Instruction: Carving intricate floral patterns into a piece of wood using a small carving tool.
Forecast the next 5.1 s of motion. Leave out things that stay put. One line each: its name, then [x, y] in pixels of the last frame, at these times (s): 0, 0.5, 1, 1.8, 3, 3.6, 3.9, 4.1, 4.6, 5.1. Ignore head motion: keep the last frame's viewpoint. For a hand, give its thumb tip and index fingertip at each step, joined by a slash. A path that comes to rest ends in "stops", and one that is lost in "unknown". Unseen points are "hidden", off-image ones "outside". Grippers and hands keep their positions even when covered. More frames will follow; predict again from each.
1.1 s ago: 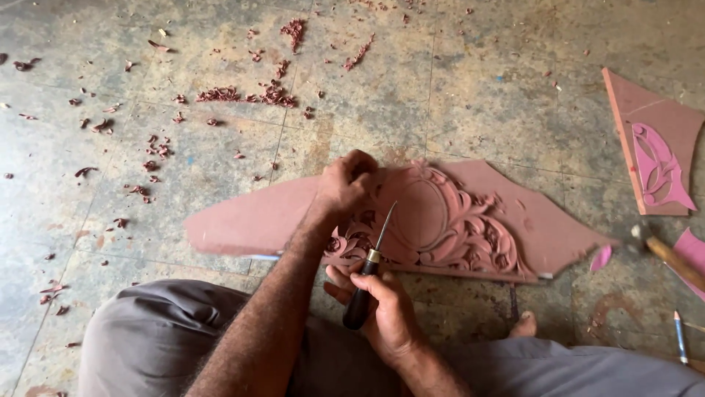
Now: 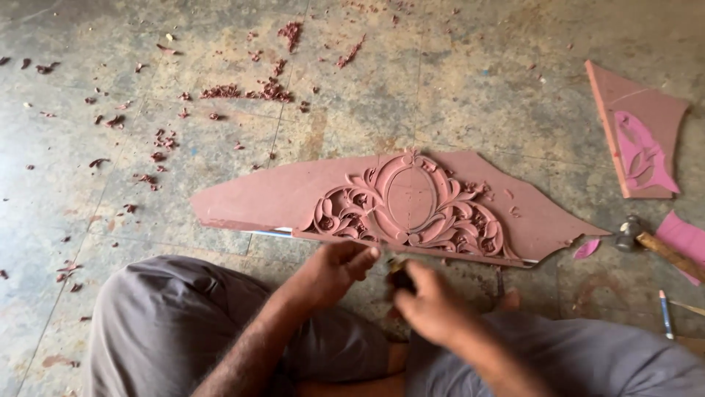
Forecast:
black-handled carving chisel: [397, 272] [364, 260] [393, 241] [441, 222] [401, 215] [412, 210] [413, 212] [412, 218] [398, 251] [383, 230]
left hand: [376, 256]/[374, 257] [346, 207]/[353, 228] [346, 203]/[345, 214] [329, 241]/[331, 224] [396, 262]/[389, 263] [371, 235]/[358, 235] [361, 229]/[354, 233] [314, 193]/[311, 207] [358, 230]/[312, 175] [358, 217]/[316, 173]
right hand: [391, 288]/[390, 283] [362, 283]/[369, 280] [386, 260]/[389, 254] [436, 247]/[446, 242] [395, 239]/[393, 236] [401, 232]/[401, 226] [406, 236]/[408, 229] [408, 244]/[410, 237] [397, 277]/[401, 262] [380, 254]/[385, 237]

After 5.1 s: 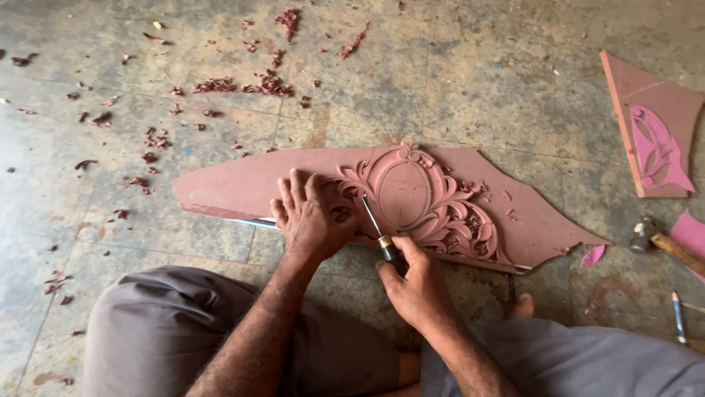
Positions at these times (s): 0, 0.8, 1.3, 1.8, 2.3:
black-handled carving chisel: [383, 238] [421, 244] [425, 259] [407, 243] hidden
left hand: [357, 223]/[309, 177] [354, 273]/[349, 243] [363, 272]/[361, 233] [366, 267]/[364, 258] [387, 229]/[378, 212]
right hand: [381, 265]/[386, 246] [416, 269]/[421, 256] [418, 286]/[424, 263] [410, 264]/[410, 245] unknown

